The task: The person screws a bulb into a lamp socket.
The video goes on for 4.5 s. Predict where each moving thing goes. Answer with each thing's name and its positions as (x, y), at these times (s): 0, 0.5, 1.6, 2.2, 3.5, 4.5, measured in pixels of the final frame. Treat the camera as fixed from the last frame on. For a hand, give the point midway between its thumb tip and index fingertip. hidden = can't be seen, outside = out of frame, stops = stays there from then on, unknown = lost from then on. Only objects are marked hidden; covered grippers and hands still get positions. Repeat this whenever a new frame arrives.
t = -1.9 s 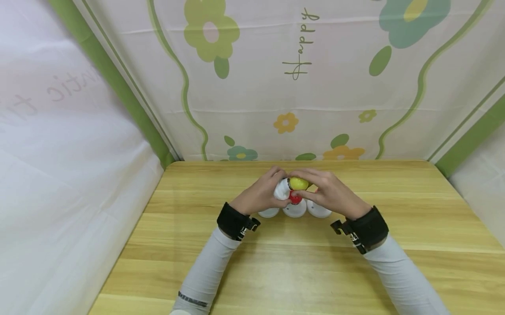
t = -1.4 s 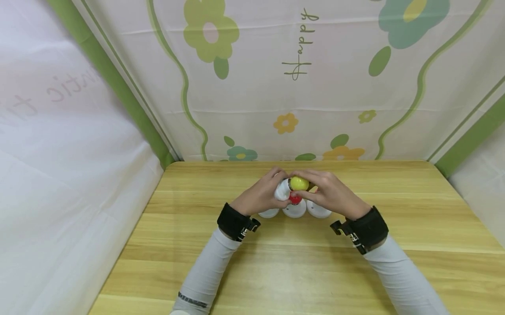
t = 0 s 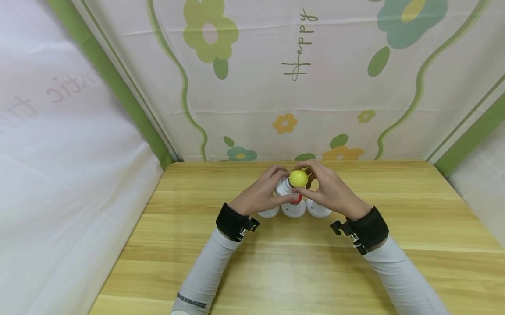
yellow light bulb: (298, 179) (297, 178) (291, 179) (285, 180) (245, 182) (240, 193)
white lamp socket: (285, 188) (289, 191) (288, 194) (283, 194) (248, 193) (244, 203)
left hand: (296, 190) (294, 182) (296, 182) (288, 181) (246, 182) (241, 193)
right hand: (296, 181) (296, 180) (294, 184) (295, 183) (310, 187) (313, 190)

